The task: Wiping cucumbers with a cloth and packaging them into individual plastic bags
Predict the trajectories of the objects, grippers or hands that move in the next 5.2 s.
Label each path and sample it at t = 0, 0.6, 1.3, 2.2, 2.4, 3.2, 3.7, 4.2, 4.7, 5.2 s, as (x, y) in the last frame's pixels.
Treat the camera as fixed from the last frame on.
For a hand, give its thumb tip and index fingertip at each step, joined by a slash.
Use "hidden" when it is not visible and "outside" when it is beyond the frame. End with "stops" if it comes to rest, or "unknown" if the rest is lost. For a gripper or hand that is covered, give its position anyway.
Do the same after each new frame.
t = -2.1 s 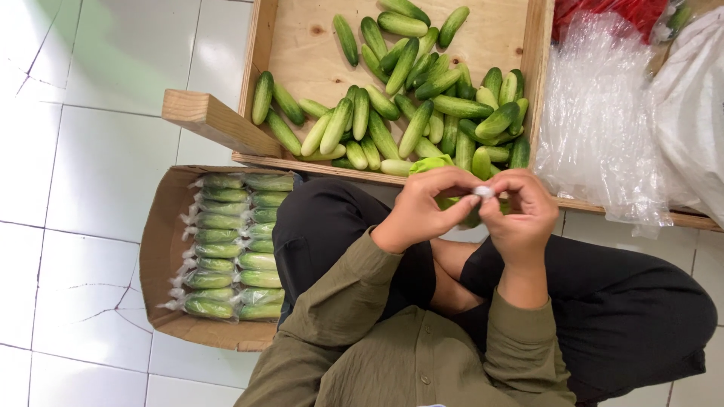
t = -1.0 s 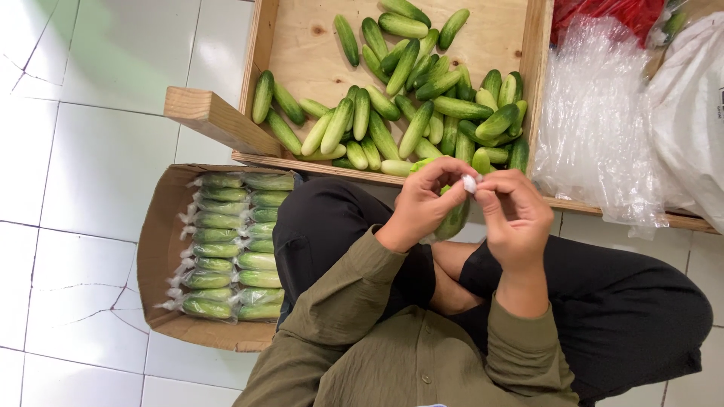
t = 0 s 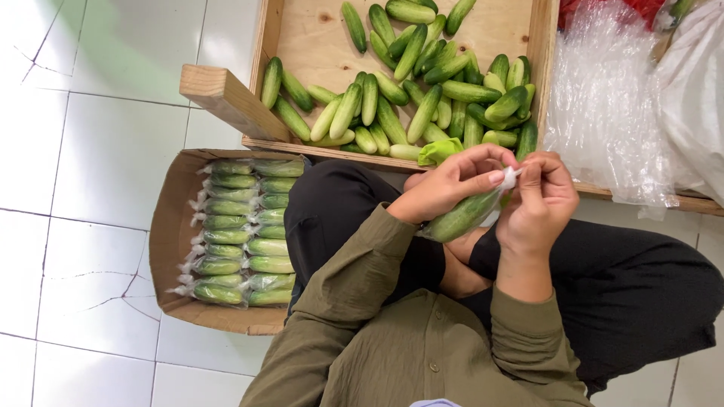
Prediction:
cucumber in knotted plastic bag: (463, 216) (424, 197) (217, 293) (252, 314) (249, 315) (264, 301) stops
lime green cloth: (440, 151) (440, 151) (440, 151) (440, 151) (440, 151) (435, 159) (428, 168) (433, 171) (480, 178) (500, 180)
pale green cucumber: (424, 113) (424, 113) (424, 113) (424, 113) (424, 113) (424, 113) (416, 116) (443, 118) (450, 149) (472, 182)
left hand: (503, 174)/(516, 163) (416, 141)/(438, 126) (173, 293)/(178, 290) (235, 312)/(221, 311) (232, 312)/(222, 313) (395, 142)/(396, 136) (413, 136)/(401, 132) (451, 128)/(441, 109) (474, 152)/(461, 135) (496, 205)/(481, 169)
right hand: (531, 157)/(526, 170) (476, 170)/(434, 167) (232, 314)/(233, 279) (274, 323)/(266, 305) (267, 321)/(260, 307) (431, 185)/(436, 165) (446, 171)/(447, 162) (451, 173)/(459, 165) (503, 160)/(505, 180) (510, 193)/(511, 166)

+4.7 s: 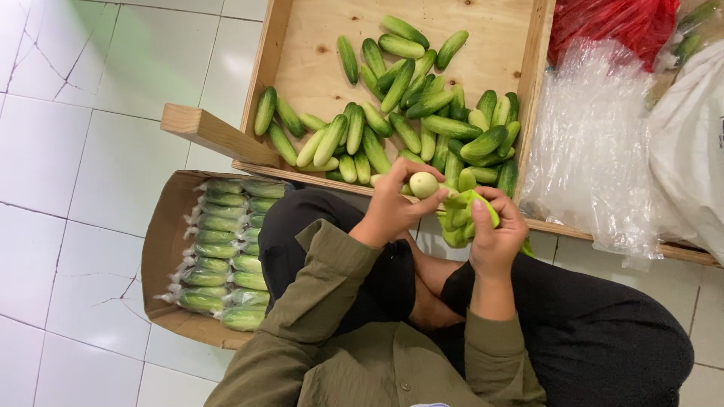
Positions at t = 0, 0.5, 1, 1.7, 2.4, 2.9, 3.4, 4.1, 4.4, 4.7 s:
lime green cloth: (464, 213) (474, 218) (474, 211) (466, 188) (409, 207) (398, 185) (406, 136) (403, 149) (383, 200) (416, 175)
pale green cucumber: (423, 185) (441, 222) (445, 218) (445, 199) (408, 163) (394, 175) (406, 184) (403, 192) (395, 169) (413, 199)
left hand: (443, 192)/(430, 173) (458, 251)/(449, 210) (460, 237)/(458, 203) (448, 194)/(456, 193) (392, 138)/(417, 126) (387, 141)/(398, 145) (394, 141)/(402, 147) (399, 146)/(415, 132) (382, 139)/(398, 132) (412, 152)/(417, 153)
right hand: (478, 200)/(481, 220) (471, 240)/(478, 211) (456, 223)/(473, 210) (453, 209)/(464, 184) (403, 215)/(396, 213) (395, 203)/(386, 191) (406, 155)/(403, 139) (403, 163)/(399, 151) (378, 210)/(377, 208) (404, 178)/(421, 166)

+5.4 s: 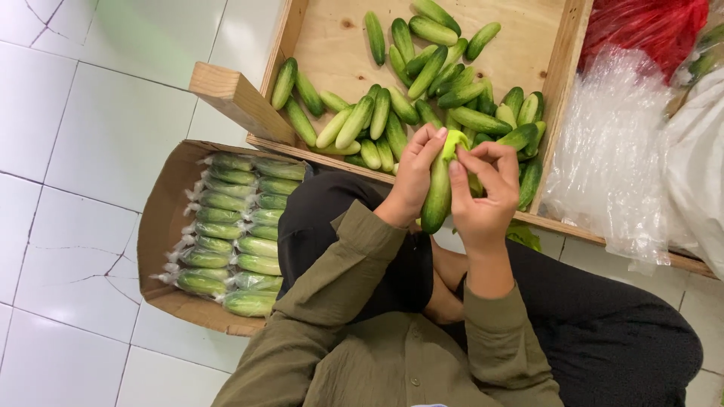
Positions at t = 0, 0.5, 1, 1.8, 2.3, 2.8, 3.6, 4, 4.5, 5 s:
lime green cloth: (456, 145) (438, 179) (433, 162) (433, 164) (443, 205) (466, 146) (453, 133) (421, 177) (449, 125) (426, 165)
pale green cucumber: (439, 188) (431, 166) (426, 177) (423, 176) (424, 161) (443, 175) (437, 174) (413, 145) (433, 170) (418, 160)
left hand: (437, 130)/(440, 145) (419, 117)/(445, 133) (415, 133)/(443, 117) (415, 130)/(433, 122) (398, 126)/(420, 109) (441, 139)/(456, 112) (429, 136)/(443, 108) (399, 125)/(408, 101) (429, 130)/(440, 110) (406, 119)/(415, 109)
right hand: (456, 159)/(456, 148) (435, 191)/(430, 182) (434, 175)/(429, 164) (436, 176)/(432, 166) (438, 202)/(456, 185) (461, 171)/(472, 138) (456, 158)/(453, 135) (429, 188)/(414, 175) (455, 146)/(452, 123) (426, 180)/(415, 166)

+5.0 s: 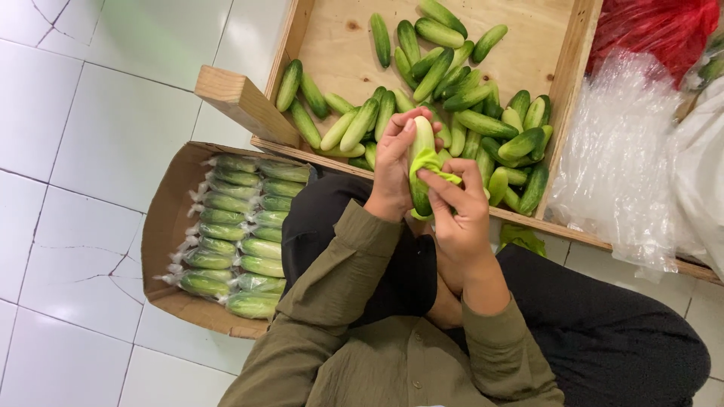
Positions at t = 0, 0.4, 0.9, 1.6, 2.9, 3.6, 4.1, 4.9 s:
lime green cloth: (431, 168) (449, 128) (424, 194) (437, 162) (470, 144) (445, 195) (441, 207) (441, 207)
pale green cucumber: (422, 163) (435, 174) (418, 152) (432, 184) (449, 189) (430, 171) (490, 213) (553, 309)
left hand: (411, 122)/(420, 112) (432, 133)/(441, 118) (405, 123)/(406, 107) (434, 137)/(430, 125) (458, 136)/(471, 120) (416, 132)/(421, 127) (488, 181)/(492, 182) (558, 225)/(561, 219)
right hand: (430, 183)/(420, 170) (454, 147)/(447, 127) (433, 201)/(419, 189) (445, 173)/(431, 163) (469, 163)/(472, 141) (454, 199)/(461, 181) (483, 219)/(481, 210) (562, 306)/(536, 309)

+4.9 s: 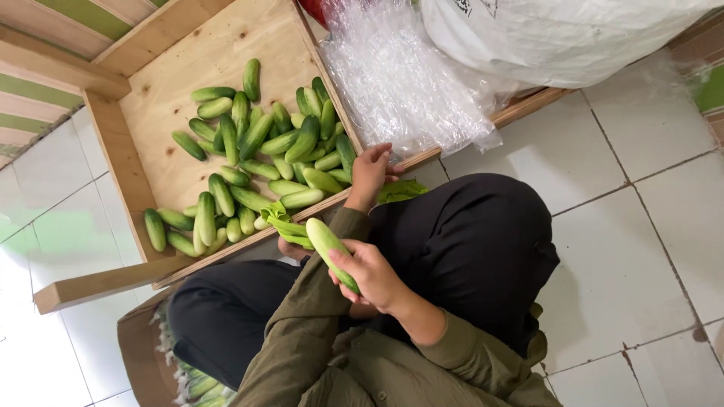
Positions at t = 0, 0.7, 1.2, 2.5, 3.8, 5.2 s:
pale green cucumber: (333, 253) (340, 238) (355, 219) (270, 244) (197, 288) (207, 286)
clear plastic bag: (405, 162) (365, 184) (310, 209) (205, 224) (207, 282) (194, 297)
left hand: (386, 155)/(390, 145) (352, 195)/(356, 189) (302, 262)/(309, 254) (225, 246)/(217, 244) (224, 274)/(219, 273) (233, 305)/(225, 283)
right hand: (329, 249)/(325, 263) (336, 240)/(330, 234) (340, 226)/(344, 219) (272, 269)/(264, 233) (199, 294)/(195, 274) (171, 307)/(172, 306)

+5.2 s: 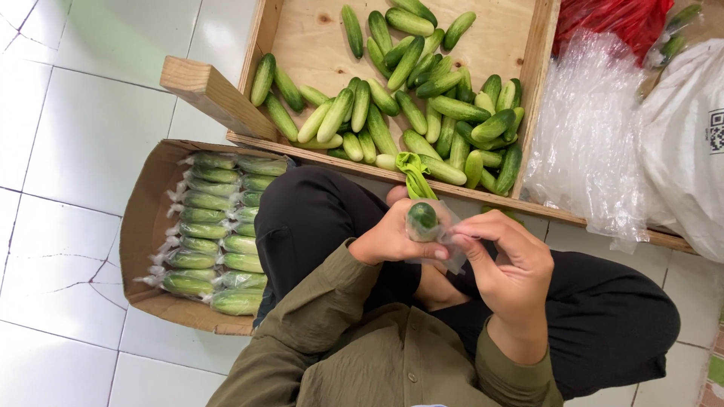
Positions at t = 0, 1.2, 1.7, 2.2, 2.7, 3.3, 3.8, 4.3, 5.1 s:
pale green cucumber: (423, 220) (402, 195) (427, 203) (436, 213) (444, 221) (405, 197) (402, 204) (401, 197) (396, 194)
clear plastic bag: (439, 231) (386, 137) (464, 158) (480, 179) (488, 193) (386, 136) (383, 141) (382, 138) (371, 141)
left hand: (451, 258)/(451, 232) (427, 176)/(425, 166) (460, 212)/(451, 203) (462, 226)/(458, 217) (468, 238)/(459, 227) (424, 176)/(433, 166) (402, 166)/(411, 148) (398, 153)/(409, 147) (384, 149)/(396, 160)
right hand: (449, 233)/(456, 234) (463, 210)/(464, 208) (453, 207)/(456, 183) (520, 176)/(523, 167) (554, 159)/(550, 156) (430, 233)/(427, 185) (434, 218)/(422, 201) (444, 214)/(435, 190) (398, 226)/(402, 215)

